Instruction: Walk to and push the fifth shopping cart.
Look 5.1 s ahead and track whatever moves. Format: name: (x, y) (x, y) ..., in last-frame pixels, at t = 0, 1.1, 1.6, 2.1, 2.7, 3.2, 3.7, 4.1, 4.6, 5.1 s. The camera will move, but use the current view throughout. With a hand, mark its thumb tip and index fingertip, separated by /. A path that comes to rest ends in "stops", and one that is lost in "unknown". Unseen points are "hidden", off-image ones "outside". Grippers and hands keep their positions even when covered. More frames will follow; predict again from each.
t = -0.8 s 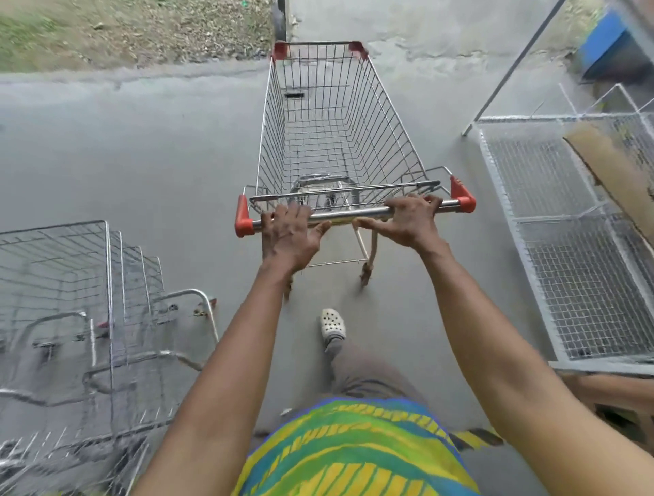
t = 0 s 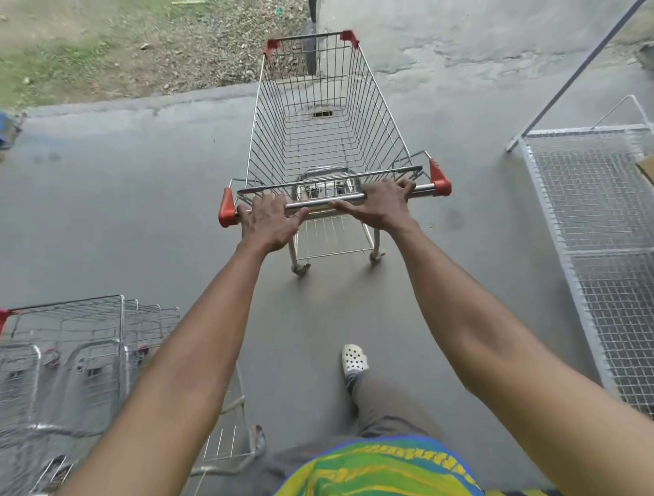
metal shopping cart with red corners: (325, 143) (262, 470) outside outside outside outside outside outside outside outside
left hand: (305, 209)/(284, 210) outside outside outside outside outside outside outside outside outside
right hand: (333, 201)/(362, 210) outside outside outside outside outside outside outside outside outside

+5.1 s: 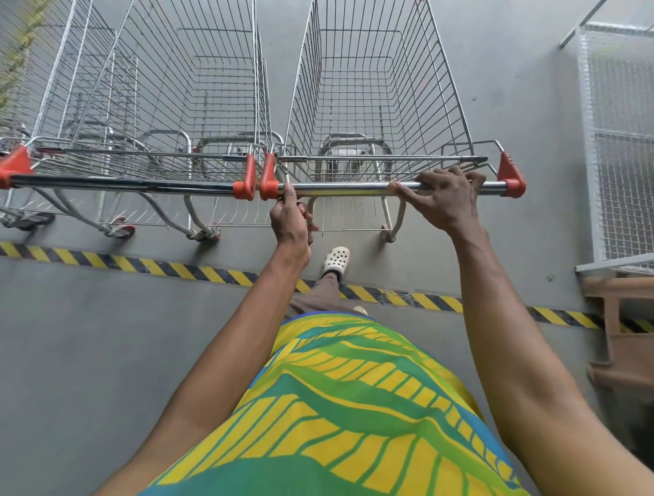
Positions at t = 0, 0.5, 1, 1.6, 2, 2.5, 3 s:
left hand: (288, 186)/(302, 204) (316, 188)/(317, 200) (356, 193)/(343, 182) (237, 215)/(262, 196) (233, 199)/(251, 164) (342, 198)/(337, 178) (341, 189)/(334, 183)
right hand: (395, 184)/(420, 200) (394, 173)/(404, 178) (411, 180)/(418, 184) (401, 178)/(406, 183) (403, 178)/(404, 183) (396, 183)/(405, 188) (396, 183)/(405, 189)

